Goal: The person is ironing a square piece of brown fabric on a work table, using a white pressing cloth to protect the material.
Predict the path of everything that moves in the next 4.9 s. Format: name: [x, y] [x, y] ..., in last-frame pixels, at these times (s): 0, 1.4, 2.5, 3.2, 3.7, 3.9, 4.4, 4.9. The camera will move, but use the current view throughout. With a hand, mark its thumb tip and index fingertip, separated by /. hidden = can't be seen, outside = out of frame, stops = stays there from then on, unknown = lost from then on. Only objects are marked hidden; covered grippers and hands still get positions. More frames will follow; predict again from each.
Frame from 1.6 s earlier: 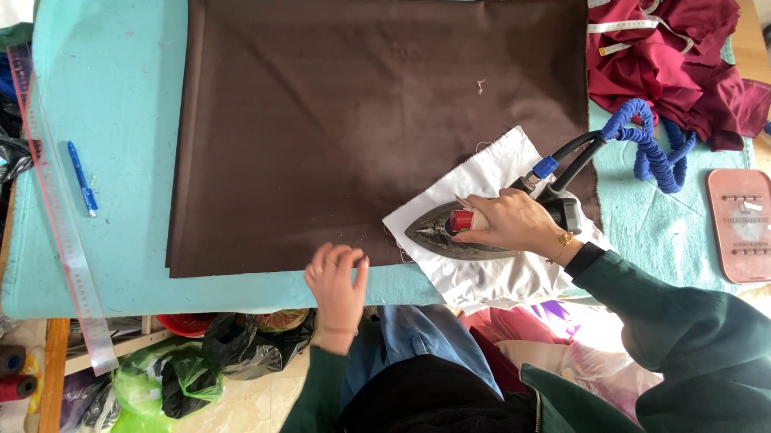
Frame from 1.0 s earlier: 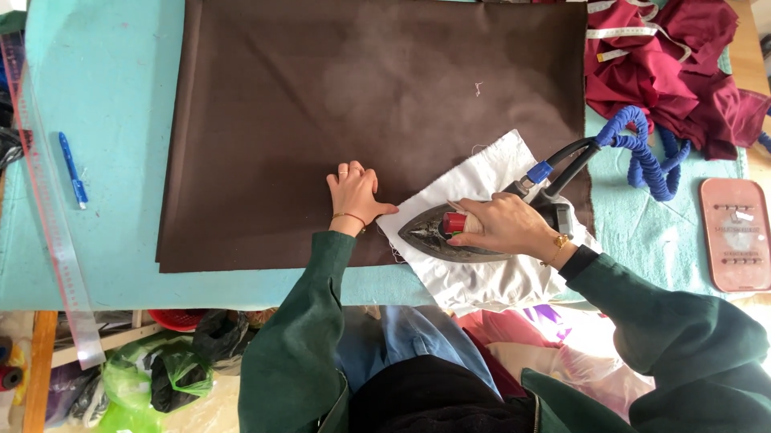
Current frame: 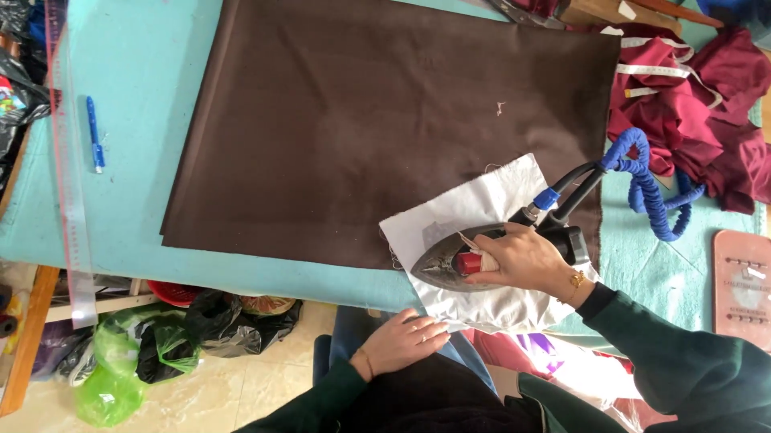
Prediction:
steam iron with blue hose: [494, 257] [477, 232] [475, 228] [475, 228] [489, 226] [518, 217] [522, 215] [524, 213]
left hand: [433, 341]/[446, 333] [438, 323]/[452, 319] [454, 324]/[467, 313] [455, 323]/[468, 313] [454, 317]/[464, 312] [450, 314]/[466, 311] [480, 340]/[476, 315] [494, 334]/[517, 283]
right hand: [467, 281]/[480, 247] [446, 238]/[472, 219] [443, 230]/[473, 212] [447, 235]/[468, 209] [462, 229]/[484, 207] [493, 214]/[518, 197] [492, 215]/[521, 194] [496, 213]/[513, 195]

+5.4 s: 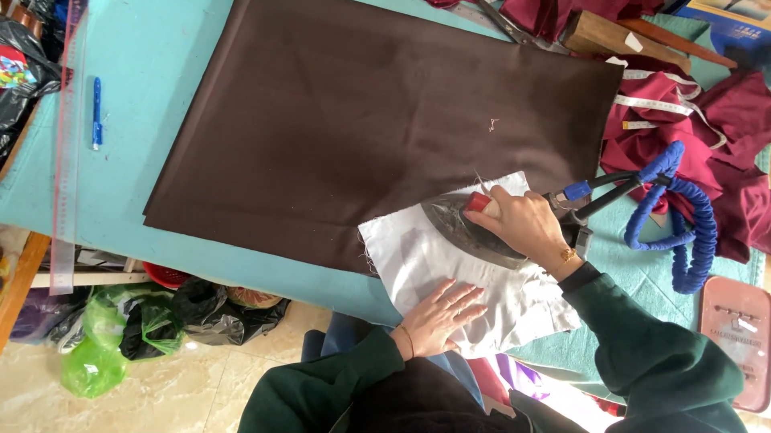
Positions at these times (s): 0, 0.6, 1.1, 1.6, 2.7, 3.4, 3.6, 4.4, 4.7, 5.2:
steam iron with blue hose: [498, 227] [499, 228] [501, 232] [501, 230] [509, 263] [557, 342] [548, 335] [452, 219] [453, 218] [476, 227]
white pressing cloth: [471, 267] [471, 267] [471, 267] [471, 267] [469, 268] [240, 75] outside [188, 15] stops
left hand: [459, 350]/[487, 305] [464, 347]/[486, 305] [465, 320]/[480, 307] [484, 365]/[481, 343] [379, 225]/[367, 228] [130, 72]/[141, 52] [192, 96]/[158, 71] [412, 309]/[415, 287] [411, 307]/[412, 286] [417, 297]/[415, 274]
right hand: [470, 215]/[499, 206] [470, 219]/[494, 199] [470, 232]/[496, 215] [471, 236]/[491, 209] [489, 280]/[491, 250] [545, 353]/[545, 312] [521, 346]/[534, 305] [422, 212]/[448, 200] [425, 208]/[456, 203] [449, 220]/[480, 211]

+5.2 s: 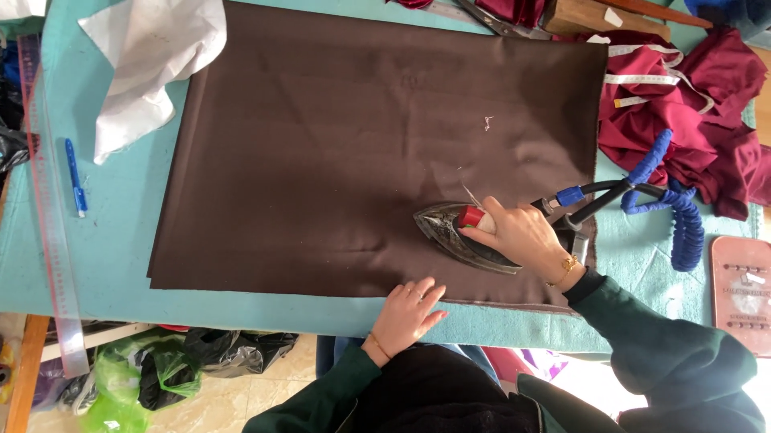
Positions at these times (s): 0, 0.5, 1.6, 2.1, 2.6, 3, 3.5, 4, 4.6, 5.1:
steam iron with blue hose: [494, 236] [493, 235] [480, 190] [501, 226] [491, 200] [472, 149] stops
left hand: [444, 313]/[439, 291] [441, 301]/[438, 302] [446, 301]/[441, 277] [444, 301]/[439, 279] [450, 297]/[441, 287] [452, 291]/[441, 286] [448, 264]/[440, 222] [356, 242]/[326, 215] [395, 224]/[378, 191] [343, 256]/[311, 232]
right hand: [466, 233]/[496, 219] [464, 232]/[495, 217] [450, 175]/[480, 162] [472, 225]/[498, 204] [463, 193]/[492, 175] [445, 119]/[477, 126] [443, 125]/[474, 117] stops

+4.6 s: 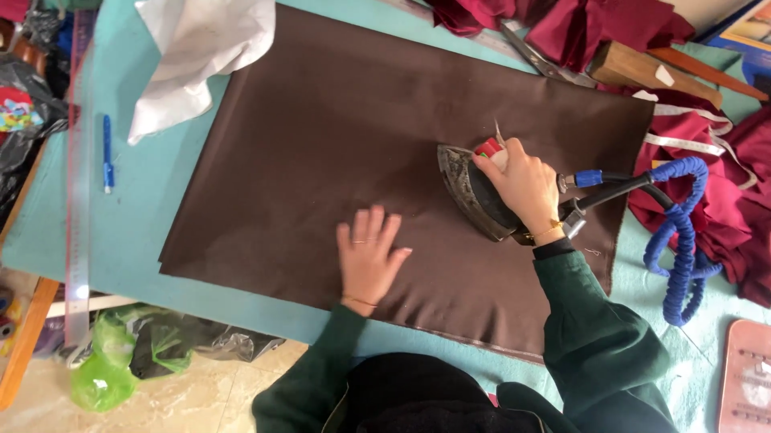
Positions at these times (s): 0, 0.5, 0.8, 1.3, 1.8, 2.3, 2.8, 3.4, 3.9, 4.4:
steam iron with blue hose: [496, 190] [498, 192] [497, 194] [494, 195] [495, 199] [521, 294] [523, 330] [570, 339] [592, 350] [595, 295]
left hand: [406, 249]/[395, 214] [350, 273]/[322, 244] [393, 299]/[381, 264] [392, 298]/[382, 264] [393, 297]/[382, 263] [393, 296]/[382, 262] [389, 294]/[377, 267] [388, 295]/[374, 271] [459, 342]/[462, 317] [465, 339]/[462, 321]
right hand: [474, 163]/[506, 157] [473, 159]/[503, 159] [471, 160]/[503, 157] [471, 161]/[503, 155] [471, 168]/[500, 161] [493, 300]/[517, 277] [490, 344]/[519, 323] [539, 349]/[565, 325] [570, 330]/[598, 325] [604, 257]/[624, 271]

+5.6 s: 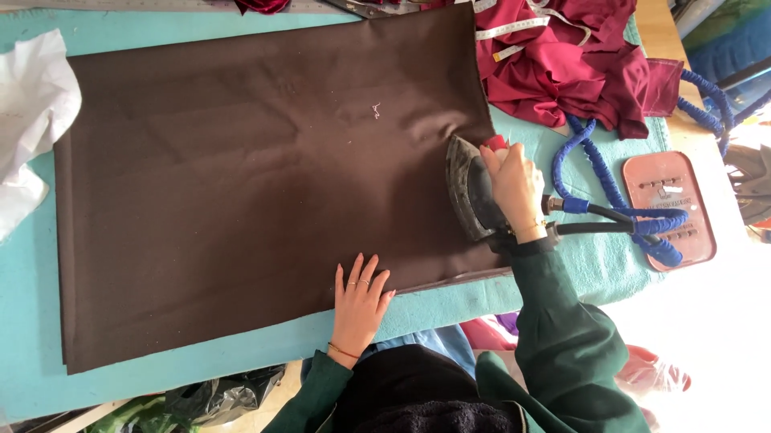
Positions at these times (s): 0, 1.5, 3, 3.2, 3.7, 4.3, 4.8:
steam iron with blue hose: [492, 192] [502, 217] [492, 216] [491, 219] [455, 250] [306, 235] [305, 235]
crumpled maroon fabric with measuring tape: [566, 63] [575, 46] [524, 48] stops
left hand: [392, 289]/[387, 273] [378, 264]/[374, 250] [357, 274]/[331, 244] [370, 284]/[356, 252] [352, 317]/[334, 284] [346, 343]/[329, 314] [332, 348]/[324, 328]
right hand: [483, 150]/[508, 162] [513, 89]/[498, 86] [487, 200]/[508, 158] [481, 194]/[497, 168] [427, 255]/[442, 232] [265, 248]/[289, 223] [263, 249]/[287, 221]

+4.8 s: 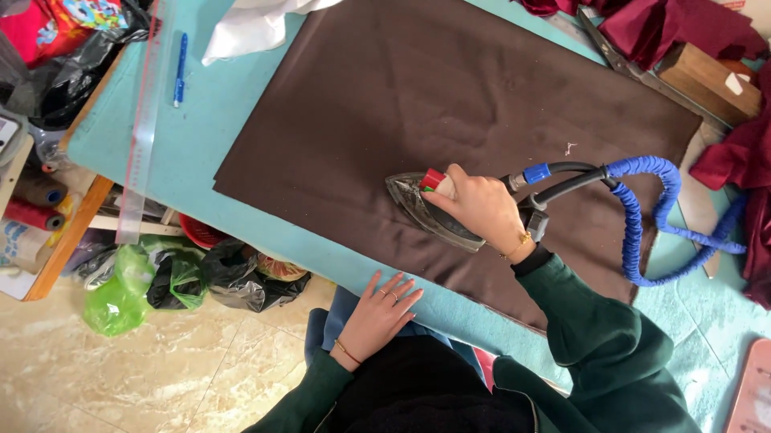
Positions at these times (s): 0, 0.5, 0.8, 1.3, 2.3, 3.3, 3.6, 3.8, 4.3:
steam iron with blue hose: [455, 207] [455, 208] [455, 207] [483, 260] [487, 267] [505, 281] [443, 223] [423, 204] [424, 205]
left hand: [413, 312]/[420, 292] [410, 310]/[420, 293] [409, 309]/[418, 288] [419, 307]/[425, 292] [428, 315]/[431, 310] [434, 315]/[438, 311] [421, 310]/[424, 305] [414, 307]/[417, 302] [408, 304]/[410, 299]
right hand: [427, 196]/[459, 188] [428, 199]/[452, 181] [426, 201]/[446, 179] [459, 258]/[481, 242] [460, 268]/[479, 243] [480, 282]/[508, 268] [411, 223]/[441, 202] [390, 197]/[418, 183] [393, 197]/[419, 181]

